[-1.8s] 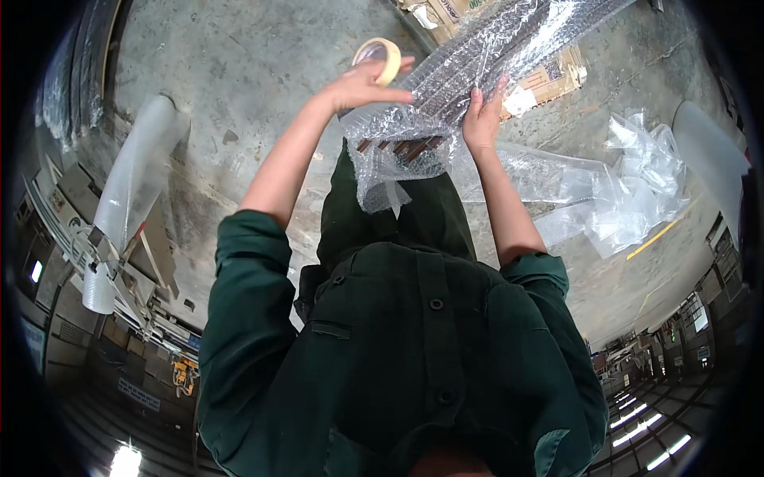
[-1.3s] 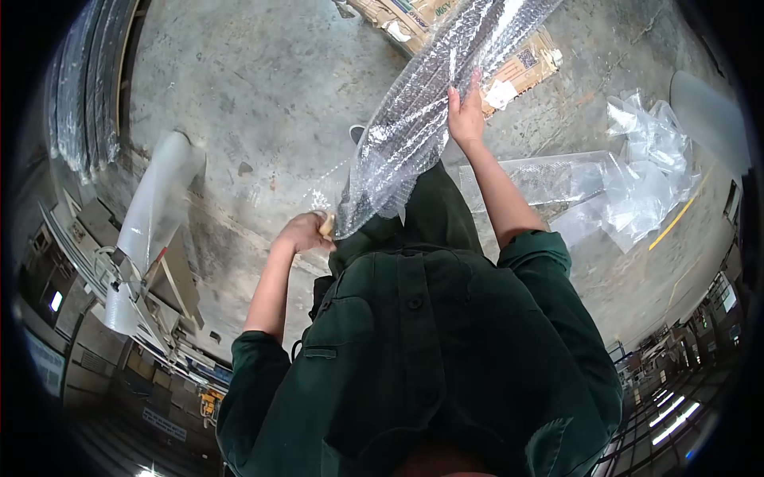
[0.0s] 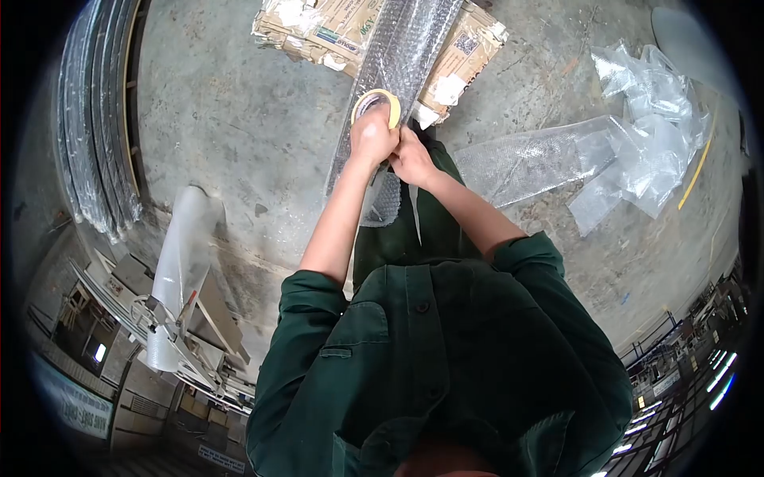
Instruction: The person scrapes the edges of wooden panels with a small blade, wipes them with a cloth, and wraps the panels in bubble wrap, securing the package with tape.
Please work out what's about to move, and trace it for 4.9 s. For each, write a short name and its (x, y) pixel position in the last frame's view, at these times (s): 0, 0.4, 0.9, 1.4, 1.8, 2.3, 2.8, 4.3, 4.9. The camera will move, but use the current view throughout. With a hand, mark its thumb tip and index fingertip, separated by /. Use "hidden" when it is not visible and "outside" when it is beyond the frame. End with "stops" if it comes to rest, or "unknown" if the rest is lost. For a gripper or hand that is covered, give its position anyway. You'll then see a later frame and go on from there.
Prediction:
roll of yellowish masking tape: (376, 110) (375, 116) (383, 105) (403, 125) (436, 118) (435, 145) (432, 147) (617, 32) hidden
left hand: (394, 123)/(388, 115) (401, 128)/(391, 120) (401, 120)/(401, 105) (403, 119)/(400, 110) (404, 117)/(402, 105) (402, 112)/(401, 112) (402, 114)/(394, 107) outside unknown
right hand: (391, 153)/(381, 141) (402, 111)/(402, 131) (417, 106)/(420, 97) (401, 113)/(380, 110) (439, 118)/(436, 123) (425, 127)/(427, 130) (421, 127)/(417, 138) (609, 30)/(612, 22) unknown

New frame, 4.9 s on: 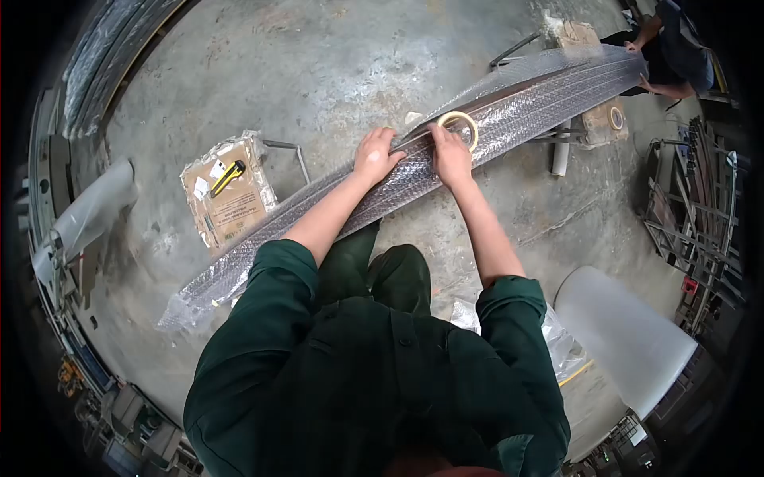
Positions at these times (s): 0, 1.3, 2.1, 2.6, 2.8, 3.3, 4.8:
long bubble-wrapped bundle of wooden panels: (418, 161) (418, 161) (418, 161) (418, 161) (418, 161) (418, 161) (239, 268)
roll of yellowish masking tape: (457, 131) (429, 163) (440, 203) (442, 251) (429, 241) (326, 329) (182, 333)
left hand: (401, 153)/(393, 136) (408, 147)/(410, 149) (419, 155)/(393, 134) (426, 161)/(398, 134) (407, 179)/(381, 157) (290, 394)/(287, 392) (171, 322)/(178, 323)
right hand: (440, 148)/(434, 131) (412, 144)/(417, 128) (433, 178)/(426, 186) (435, 224)/(436, 223) (427, 222)/(426, 222) (306, 322)/(303, 318) (181, 321)/(179, 320)

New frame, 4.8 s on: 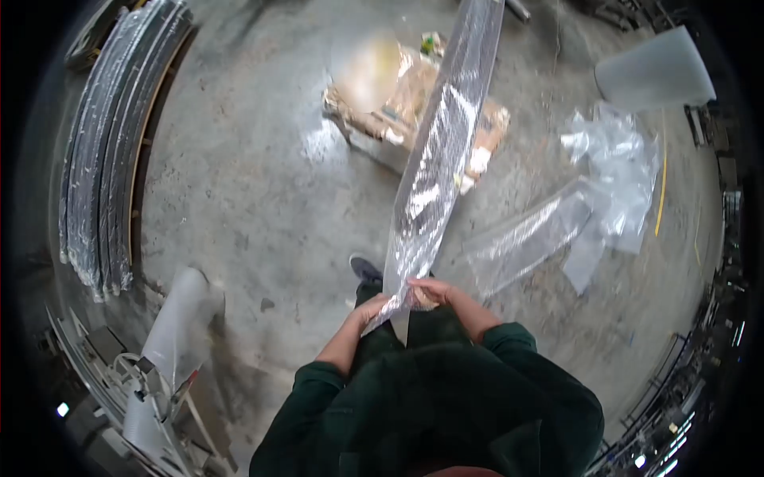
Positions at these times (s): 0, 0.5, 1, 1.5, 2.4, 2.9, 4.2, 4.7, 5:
long bubble-wrapped bundle of wooden panels: (451, 125) (426, 202) (426, 202) (418, 221) (444, 175) (433, 185) (439, 169) (445, 150) (450, 151)
roll of yellowish masking tape: (421, 296) (450, 362) (416, 368) (423, 320) (452, 283) (440, 285) (449, 239) (470, 236) (479, 227)
left hand: (395, 299)/(400, 300) (363, 266)/(359, 259) (363, 365)/(362, 361) (395, 294)/(388, 284) (400, 228)/(411, 253) (408, 264)/(413, 254) (415, 247)/(394, 200) (409, 247)/(391, 205) (449, 228)/(449, 204)
right hand: (412, 277)/(404, 287) (434, 344)/(431, 348) (397, 375)/(397, 375) (404, 305)/(401, 292) (423, 292)/(422, 283) (417, 288)/(419, 286) (439, 220)/(438, 210) (466, 226)/(472, 214) (479, 238)/(489, 217)

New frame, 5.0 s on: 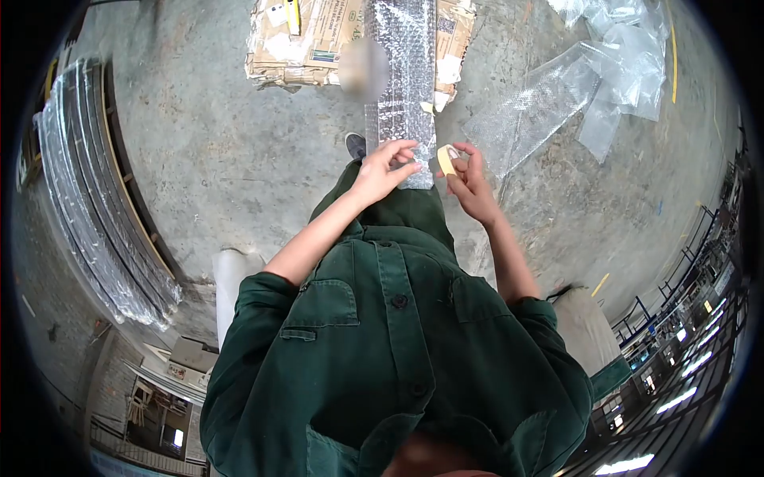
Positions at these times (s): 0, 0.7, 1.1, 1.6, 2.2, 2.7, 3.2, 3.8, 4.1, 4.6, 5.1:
long bubble-wrapped bundle of wooden panels: (402, 72) (402, 72) (399, 77) (405, 61) (412, 30) (416, 21) outside outside outside outside outside
roll of yellowish masking tape: (448, 161) (460, 186) (451, 157) hidden hidden hidden hidden (385, 174) (449, 163) (385, 206) (310, 262)
left hand: (415, 171)/(410, 144) (361, 181)/(360, 182) (370, 173)/(355, 162) (378, 169)/(380, 143) (381, 169)/(383, 145) (379, 169)/(386, 145) (380, 169)/(385, 146) (384, 167)/(376, 151) (409, 168)/(367, 139) (412, 154)/(370, 139) (310, 269)/(306, 260)
right hand: (450, 174)/(457, 147) (453, 201)/(456, 188) (445, 161)/(446, 154) (443, 153)/(437, 148) (435, 141)/(431, 137) (456, 159)/(455, 155) (371, 154)/(383, 148) (367, 177)/(380, 175) (435, 155)/(445, 166) (508, 116)/(507, 125) (322, 231)/(321, 230)

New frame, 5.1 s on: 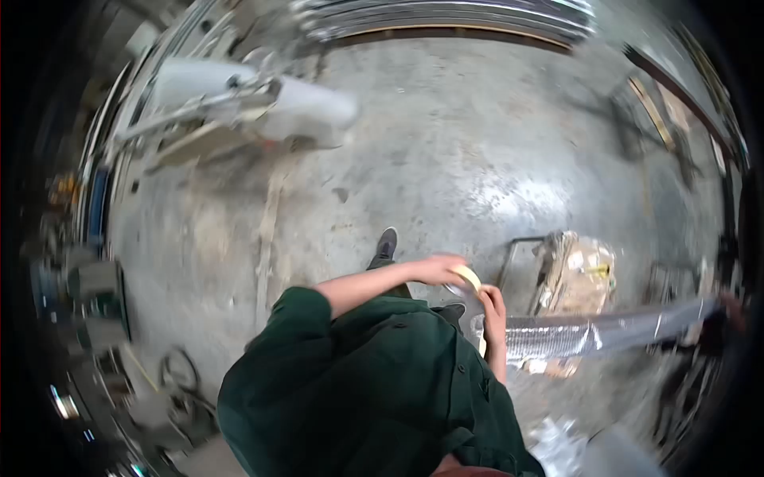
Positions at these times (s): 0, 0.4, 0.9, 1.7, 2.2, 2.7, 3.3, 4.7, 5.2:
long bubble-wrapped bundle of wooden panels: (603, 333) (605, 334) (605, 334) (605, 334) (605, 334) (605, 334) (613, 328) (626, 351) (675, 316)
roll of yellowish masking tape: (462, 280) (238, 51) hidden hidden (253, 77) (253, 77) (253, 77) hidden hidden
left hand: (458, 280)/(457, 273) (250, 55)/(240, 50) (306, 89)/(297, 80) (299, 64)/(290, 52) (462, 306)/(468, 292) (509, 314)/(495, 304) (520, 311)/(501, 322) (525, 362)/(539, 347) (545, 393)/(541, 386)
right hand: (485, 296)/(481, 293) (415, 267)/(417, 270) (406, 288)/(408, 289) (409, 327)/(408, 327) (391, 382)/(390, 379) (471, 386)/(463, 378) (528, 342)/(520, 331) (493, 408)/(487, 405) (464, 456)/(462, 452)

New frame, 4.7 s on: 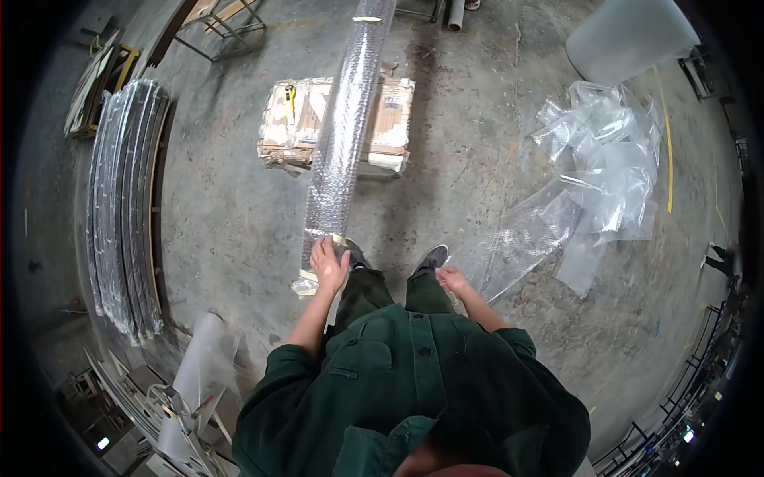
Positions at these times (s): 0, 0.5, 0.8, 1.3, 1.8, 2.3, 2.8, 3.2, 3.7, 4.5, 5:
long bubble-wrapped bundle of wooden panels: (350, 101) outside stops
left hand: (348, 254)/(331, 238) (424, 203)/(416, 206) (407, 159)/(405, 166) (509, 74)/(507, 76) (475, 27)/(475, 29) (495, 16)/(493, 19) (512, 34)/(508, 37) (509, 36)/(507, 39) (417, 55)/(420, 56) (470, 41)/(474, 49) (489, 32)/(480, 46)
right hand: (436, 269)/(436, 273) (525, 288)/(520, 289) (493, 224)/(489, 226) (532, 193)/(527, 198) (584, 85)/(581, 89) (536, 89)/(536, 97) (529, 119)/(526, 125) (568, 113)/(565, 118) (536, 25)/(538, 27) outside (461, 10)/(464, 11)

